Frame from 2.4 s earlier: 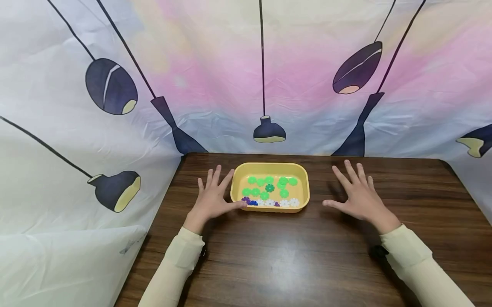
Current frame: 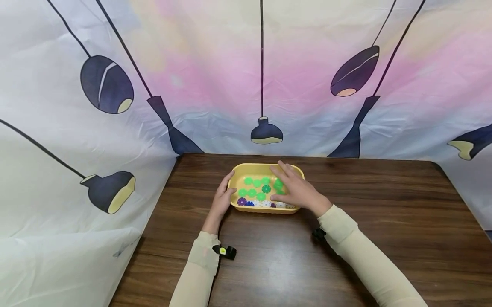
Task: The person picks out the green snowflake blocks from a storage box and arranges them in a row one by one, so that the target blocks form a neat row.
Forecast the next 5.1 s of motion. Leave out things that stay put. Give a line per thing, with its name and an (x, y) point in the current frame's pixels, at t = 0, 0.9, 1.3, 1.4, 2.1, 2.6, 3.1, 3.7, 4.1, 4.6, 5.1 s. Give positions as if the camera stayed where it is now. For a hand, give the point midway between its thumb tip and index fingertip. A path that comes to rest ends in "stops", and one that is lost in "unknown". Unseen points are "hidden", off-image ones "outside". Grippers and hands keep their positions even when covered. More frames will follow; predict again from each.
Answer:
light green snowflake block: (280, 181) hidden hidden hidden (278, 187) (277, 187) (282, 189) (294, 189) (303, 189) (312, 190) (321, 193)
right hand: (265, 183) (272, 193) (272, 192) (272, 193) (272, 190) (269, 189) (279, 191) (287, 193) (295, 193) (303, 194) (312, 195)

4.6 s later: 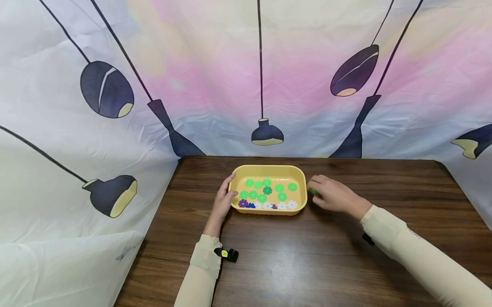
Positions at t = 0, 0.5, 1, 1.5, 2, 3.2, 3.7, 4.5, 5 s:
light green snowflake block: (313, 191) (323, 194) stops
right hand: (305, 195) (313, 196) (314, 198) (308, 190) (297, 184) (272, 188) (267, 189) stops

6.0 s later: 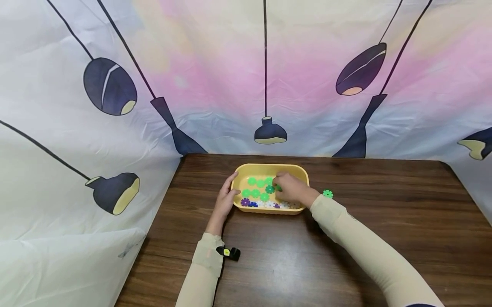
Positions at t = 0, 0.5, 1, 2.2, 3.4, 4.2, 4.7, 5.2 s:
light green snowflake block: (278, 188) (283, 186) (291, 183) (315, 184) (335, 190) (340, 193) (339, 193) hidden
right hand: (271, 192) (273, 190) (279, 187) (303, 188) (324, 193) (329, 196) (328, 195) (318, 186)

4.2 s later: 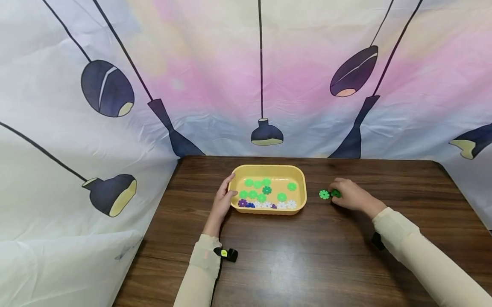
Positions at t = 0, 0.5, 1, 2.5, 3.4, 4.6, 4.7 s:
right hand: (325, 197) (324, 196) (314, 186) (281, 191) (277, 191) (278, 188) (279, 187)

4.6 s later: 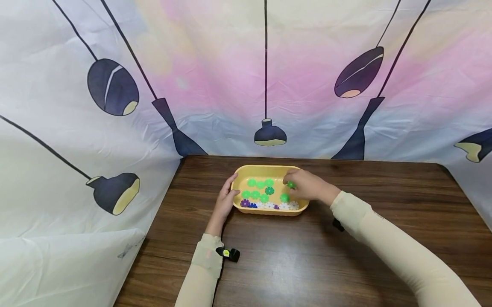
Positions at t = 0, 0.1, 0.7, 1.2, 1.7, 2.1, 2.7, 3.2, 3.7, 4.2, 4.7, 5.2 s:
light green snowflake block: (291, 185) (293, 183) (307, 182) (322, 184) (338, 189) (347, 193) (351, 195) stops
right hand: (281, 188) (282, 187) (296, 184) (311, 187) (327, 190) (336, 193) (340, 198) (340, 198) (332, 185) (312, 179) (290, 183) (278, 191)

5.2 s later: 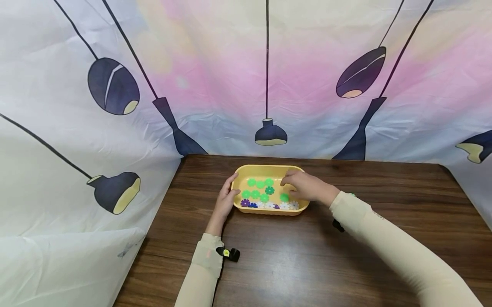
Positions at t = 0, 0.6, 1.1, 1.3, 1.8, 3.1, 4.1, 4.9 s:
light green snowflake block: (284, 198) (284, 198) (284, 193) (283, 193) (283, 193) (282, 194) (286, 190) (302, 184)
right hand: (279, 191) (275, 200) (276, 198) (275, 197) (275, 196) (274, 198) (276, 195) (292, 187)

